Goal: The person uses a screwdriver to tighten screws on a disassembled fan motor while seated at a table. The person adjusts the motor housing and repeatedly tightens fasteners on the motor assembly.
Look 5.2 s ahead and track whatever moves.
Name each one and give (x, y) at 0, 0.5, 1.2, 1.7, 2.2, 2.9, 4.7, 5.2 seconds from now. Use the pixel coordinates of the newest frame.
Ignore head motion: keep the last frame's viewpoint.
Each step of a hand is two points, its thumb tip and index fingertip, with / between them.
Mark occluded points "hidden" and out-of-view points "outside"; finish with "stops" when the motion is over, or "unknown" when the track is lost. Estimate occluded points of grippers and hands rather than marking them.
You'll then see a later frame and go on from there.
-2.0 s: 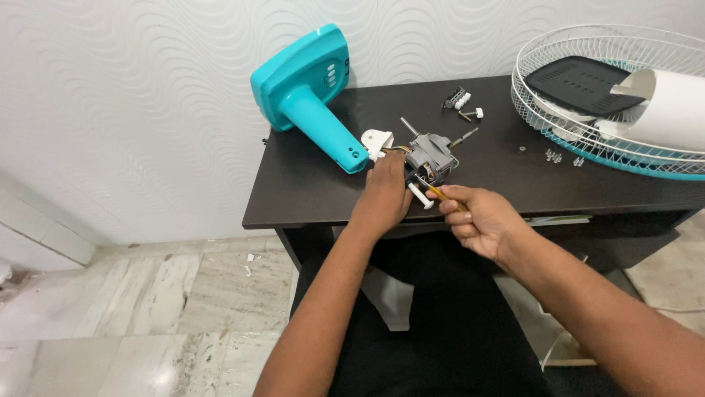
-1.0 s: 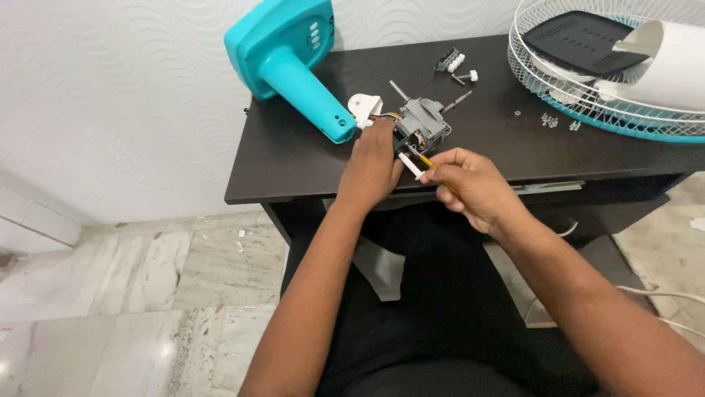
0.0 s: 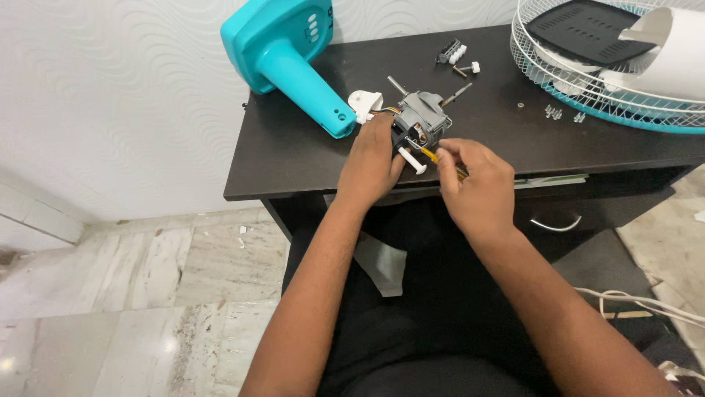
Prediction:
yellow-handled screwdriver: (432, 157) (437, 155) (437, 153) (434, 153) (428, 143) (451, 75) (496, 74) (498, 85)
grey fan motor assembly: (421, 120) (421, 118) (423, 113) (420, 117) (420, 116) (421, 114) (496, 93) (433, 112)
left hand: (404, 152)/(391, 115) (405, 153)/(390, 114) (405, 149)/(391, 114) (405, 151)/(390, 114) (401, 153)/(388, 116) (388, 140)/(399, 117) (350, 160)/(335, 157) (393, 130)/(385, 101)
right hand: (440, 151)/(444, 141) (437, 160)/(442, 147) (437, 159)/(448, 152) (432, 153)/(445, 155) (441, 137)/(451, 154) (450, 103)/(446, 90) (494, 86)/(492, 79) (503, 81)/(491, 109)

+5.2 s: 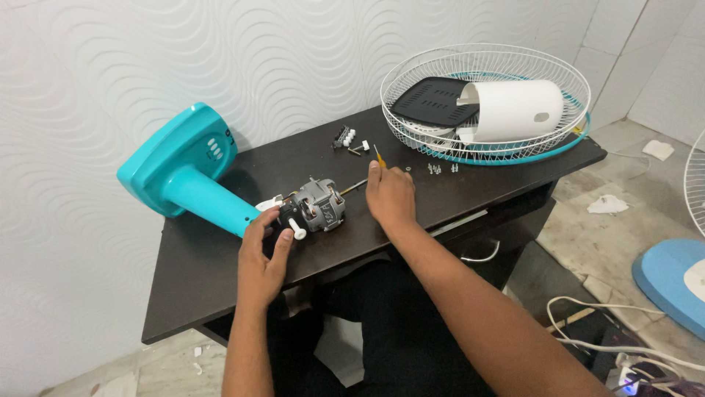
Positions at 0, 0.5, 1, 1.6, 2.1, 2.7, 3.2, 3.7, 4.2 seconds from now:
yellow-handled screwdriver: (381, 161) (374, 182) stops
right hand: (374, 163)/(376, 184) (383, 170)/(382, 179) (429, 180)/(434, 176) (431, 175)/(430, 164) (430, 172)/(431, 166) (426, 178)/(423, 171) (424, 176)/(430, 176) (329, 252)/(328, 244) (311, 257)/(307, 249)

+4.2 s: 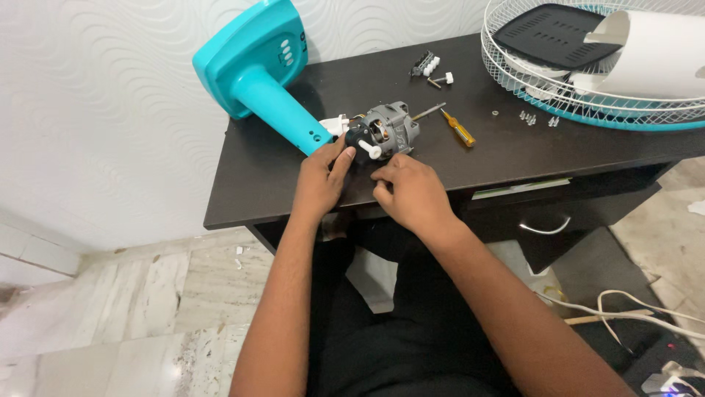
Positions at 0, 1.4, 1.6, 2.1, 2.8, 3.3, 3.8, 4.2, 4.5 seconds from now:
small metal screw: (388, 184) (365, 169) stops
left hand: (352, 151)/(347, 134) (349, 148)/(347, 135) (353, 150)/(347, 139) (359, 156)/(350, 145) (362, 161)/(355, 150) (356, 159)/(354, 150) (356, 164)/(351, 148) (358, 168)/(352, 145) (352, 166)/(352, 157)
right hand: (380, 185)/(377, 177) (367, 173)/(371, 166) (370, 168)/(373, 162) (370, 171)/(373, 162) (370, 176)/(370, 165) (374, 172)/(378, 164) (370, 172)/(375, 166) stops

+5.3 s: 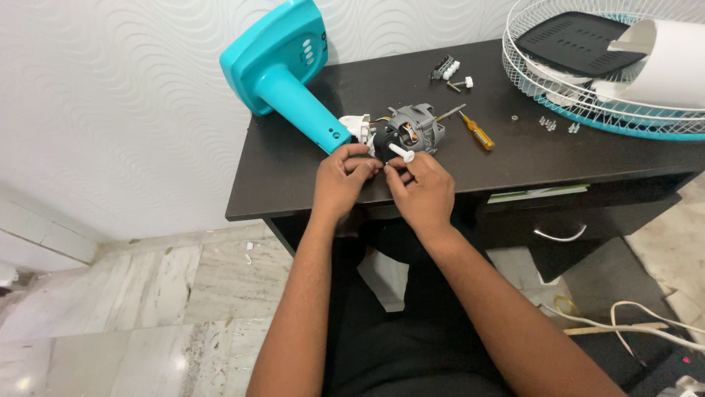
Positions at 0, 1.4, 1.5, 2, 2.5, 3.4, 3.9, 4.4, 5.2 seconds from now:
yellow-handled screwdriver: (476, 129) (476, 129) (476, 129) (476, 129) (476, 129) (476, 129) (472, 149) (435, 181) (432, 183)
left hand: (370, 162)/(367, 150) (372, 162)/(374, 147) (373, 163)/(375, 147) (371, 165)/(374, 148) (374, 166)/(377, 150) (373, 165)/(377, 147) (379, 162)/(368, 130) (388, 157)/(378, 133) (401, 154)/(386, 149)
right hand: (387, 168)/(393, 162) (391, 163)/(402, 162) (393, 167)/(401, 161) (392, 164)/(403, 160) (395, 161)/(406, 163) (462, 156)/(452, 156) (486, 155)/(486, 156) (439, 188)/(442, 175) (436, 183)/(439, 179)

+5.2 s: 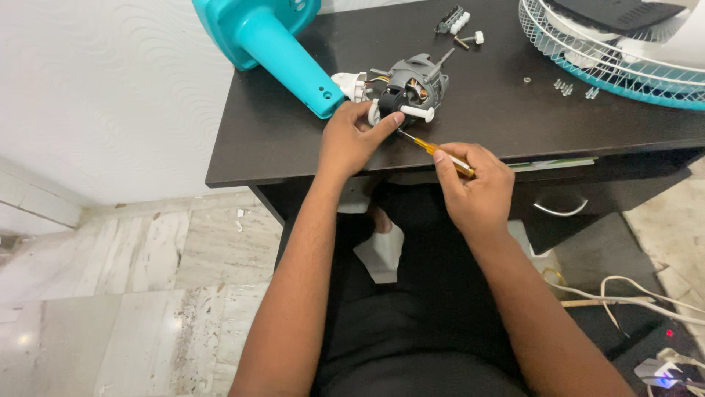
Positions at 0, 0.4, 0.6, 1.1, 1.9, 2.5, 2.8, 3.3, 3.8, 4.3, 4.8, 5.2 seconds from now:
yellow-handled screwdriver: (435, 152) (435, 152) (434, 151) (435, 151) (434, 151) (414, 153) (417, 156) (408, 152) (409, 158) (411, 165) (427, 163) (425, 129)
grey fan motor assembly: (413, 89) (413, 90) (412, 89) (413, 90) (412, 91) (409, 96) (412, 96) stops
left hand: (402, 119)/(385, 113) (397, 119)/(380, 111) (397, 120)/(381, 111) (395, 124)/(383, 114) (394, 126)/(380, 114) (407, 106)/(373, 110) (406, 101)/(378, 124) (409, 102)/(379, 126) (410, 105)/(376, 130) (412, 107)/(379, 124) (399, 99)/(377, 122) (372, 90)/(376, 113)
right hand: (439, 152)/(443, 148) (441, 153)/(444, 149) (439, 152)/(442, 149) (438, 156)/(449, 149) (435, 155)/(440, 148) (424, 177)/(421, 148) (417, 162)/(416, 144) (432, 176)/(418, 148) (416, 159)/(402, 166) (419, 159)/(401, 159) (434, 170)/(420, 170) (421, 137)/(421, 119)

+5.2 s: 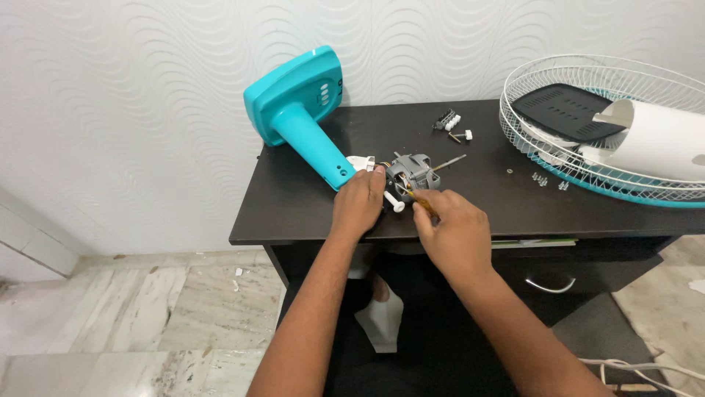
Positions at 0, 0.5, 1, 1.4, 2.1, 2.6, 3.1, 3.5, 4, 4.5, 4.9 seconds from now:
yellow-handled screwdriver: (420, 201) (407, 194) (412, 197) (420, 194) (426, 193) (437, 191) (435, 192) (436, 200) (442, 209) (436, 210) (436, 216)
left hand: (378, 168)/(379, 185) (379, 171)/(380, 184) (382, 174)/(379, 189) (394, 177)/(381, 196) (398, 183)/(382, 195) (423, 208)/(380, 187) (420, 198)/(390, 165) (416, 203)/(393, 169) (413, 207)/(394, 170) stops
right hand: (416, 207)/(416, 193) (408, 208)/(405, 194) (420, 196)/(428, 192) (420, 199)/(426, 185) (437, 192)/(441, 196) (446, 203)/(454, 193) (439, 200)/(455, 191) (434, 210)/(454, 199) (433, 204)/(443, 203) (433, 210)/(438, 204) (431, 216)/(438, 213)

